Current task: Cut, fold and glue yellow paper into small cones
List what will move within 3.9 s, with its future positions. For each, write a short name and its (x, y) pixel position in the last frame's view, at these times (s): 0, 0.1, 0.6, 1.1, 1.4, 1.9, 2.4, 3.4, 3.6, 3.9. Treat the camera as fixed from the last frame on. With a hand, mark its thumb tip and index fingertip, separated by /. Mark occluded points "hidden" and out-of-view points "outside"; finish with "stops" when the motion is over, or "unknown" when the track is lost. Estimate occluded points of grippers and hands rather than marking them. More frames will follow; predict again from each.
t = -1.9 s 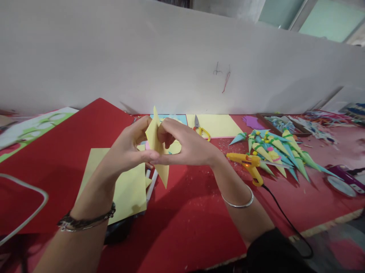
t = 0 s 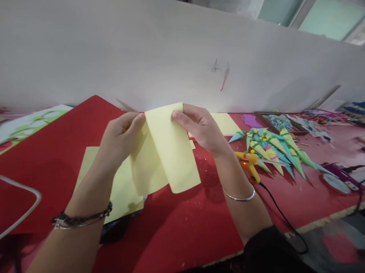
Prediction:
yellow paper sheet for folding: (167, 149) (164, 149) (163, 151) (160, 145) (160, 143) (179, 121) (187, 124) (166, 120) (163, 107) (168, 107)
yellow paper half sheet: hidden hidden hidden hidden hidden (150, 139) (144, 142) (107, 111) (111, 103) (113, 106)
left hand: (143, 118)/(144, 131) (139, 117)/(141, 129) (130, 112)/(132, 122) (129, 113)/(133, 121) (130, 114)/(131, 124) (138, 119)/(135, 129) (125, 115)/(126, 127) (85, 95)/(106, 90) (91, 95)/(102, 89) (98, 103)/(102, 96)
right hand: (173, 113)/(175, 129) (173, 113)/(179, 128) (174, 115)/(190, 128) (176, 113)/(196, 123) (176, 113)/(197, 122) (188, 102)/(201, 117) (203, 93)/(216, 113) (186, 102)/(186, 94) (169, 120)/(170, 95) (174, 119)/(172, 117)

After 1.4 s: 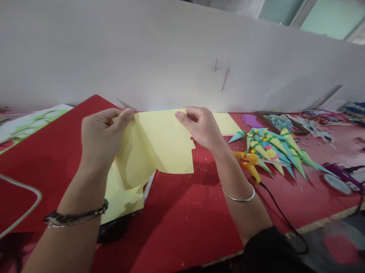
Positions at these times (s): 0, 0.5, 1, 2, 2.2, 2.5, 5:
yellow paper sheet for folding: (160, 143) (179, 120) (187, 123) (166, 119) (163, 106) (168, 106) (195, 104)
yellow paper half sheet: hidden (150, 139) (144, 141) (106, 110) (110, 102) (112, 106) hidden
left hand: (130, 114)/(131, 124) (138, 118)/(134, 129) (125, 114)/(126, 127) (85, 95)/(106, 89) (91, 94)/(102, 88) (98, 102)/(102, 96) (188, 128)/(185, 128)
right hand: (176, 112)/(197, 121) (187, 101)/(201, 116) (203, 92)/(216, 112) (185, 101)/(186, 94) (169, 119)/(170, 95) (174, 118)/(172, 116) (211, 99)/(215, 67)

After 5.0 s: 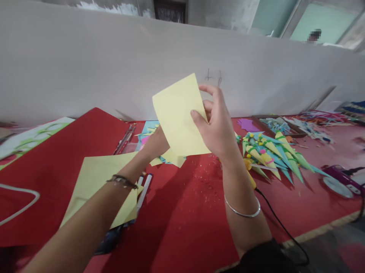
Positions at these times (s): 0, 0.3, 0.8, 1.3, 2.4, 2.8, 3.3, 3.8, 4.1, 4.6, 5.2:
yellow paper sheet for folding: (181, 116) (174, 120) (177, 168) (201, 206) (196, 199) (196, 199) (195, 198) (196, 199) (196, 198) (197, 197) (199, 196)
left hand: (181, 136)/(180, 136) (146, 130)/(176, 148) (165, 183)/(171, 192) (182, 216)/(187, 189) (194, 226)/(192, 188) (195, 227)/(192, 189) (194, 229)/(192, 188) (191, 225)/(194, 205) (190, 229)/(196, 204) (188, 235)/(195, 203) (186, 234)/(195, 202)
right hand: (196, 111)/(197, 83) (194, 117)/(181, 101) (198, 175)/(193, 179) (218, 213)/(211, 218) (196, 195)/(202, 197) (196, 192)/(203, 197) (197, 191)/(203, 196) (198, 191)/(204, 197) (198, 191)/(203, 197) (200, 206)/(193, 200) (212, 232)/(197, 222)

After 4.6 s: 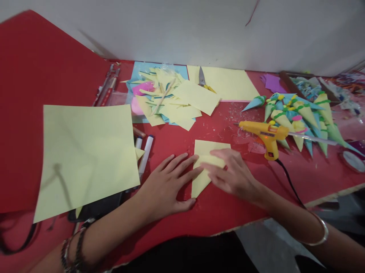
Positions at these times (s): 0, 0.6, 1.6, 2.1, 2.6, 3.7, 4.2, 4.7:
yellow paper sheet for folding: (206, 164) (208, 163) (207, 163) (209, 162) (207, 214) (199, 170) stops
left hand: (195, 198)/(203, 169) (194, 198)/(203, 168) (191, 201)/(203, 169) (189, 175)/(200, 168) (183, 177)/(194, 178) (193, 186)/(179, 190) (175, 185)/(186, 181) (169, 198)/(189, 191)
right hand: (210, 173)/(202, 167) (221, 196)/(206, 188) (229, 166)/(224, 159) (231, 171)/(231, 177) (232, 184)/(216, 179) (203, 181)/(210, 183) (202, 178)/(211, 179) (202, 178)/(209, 174)

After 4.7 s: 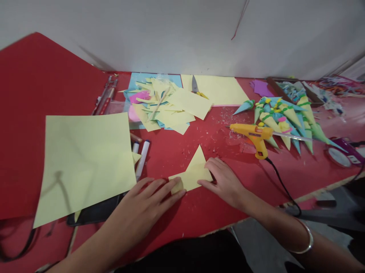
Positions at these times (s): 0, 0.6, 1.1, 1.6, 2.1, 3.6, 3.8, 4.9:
yellow paper sheet for folding: (194, 173) (193, 174) (194, 173) (192, 175) (198, 180) (193, 179) (193, 179) (177, 170)
yellow paper offcut strip: hidden hidden hidden hidden hidden (207, 171) (214, 174) (171, 115)
left hand: (166, 199)/(185, 192) (156, 205)/(177, 196) (149, 206)/(174, 199) (154, 207)/(176, 198) (183, 183)/(186, 174) (186, 174)/(189, 158) stops
right hand: (198, 179)/(204, 175) (200, 206)/(188, 193) (222, 193)/(211, 182) (200, 183)/(187, 169) (203, 159)/(194, 170) (210, 172)/(205, 161) (216, 175)/(211, 171) (173, 100)/(169, 100)

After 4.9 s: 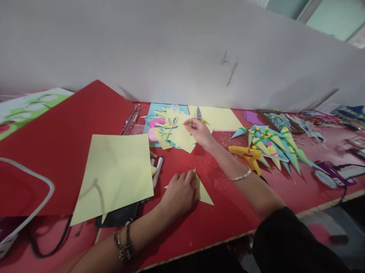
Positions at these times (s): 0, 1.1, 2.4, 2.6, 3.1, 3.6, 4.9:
yellow paper sheet for folding: (200, 192) (200, 192) (200, 192) (200, 192) (200, 192) (200, 192) (195, 174)
yellow paper half sheet: (191, 126) (194, 118) (212, 189) (213, 188) (213, 188) (213, 188) (207, 196)
large yellow paper sheet: (117, 174) (117, 174) (117, 174) (117, 174) hidden hidden (212, 127)
left hand: (195, 188)/(196, 173) (203, 198)/(205, 177) unknown
right hand: (187, 127)/(183, 126) (203, 118)/(200, 125) (226, 187)/(213, 178) (226, 188)/(213, 177) (225, 190)/(212, 178) (224, 192)/(210, 179) (223, 193)/(211, 189)

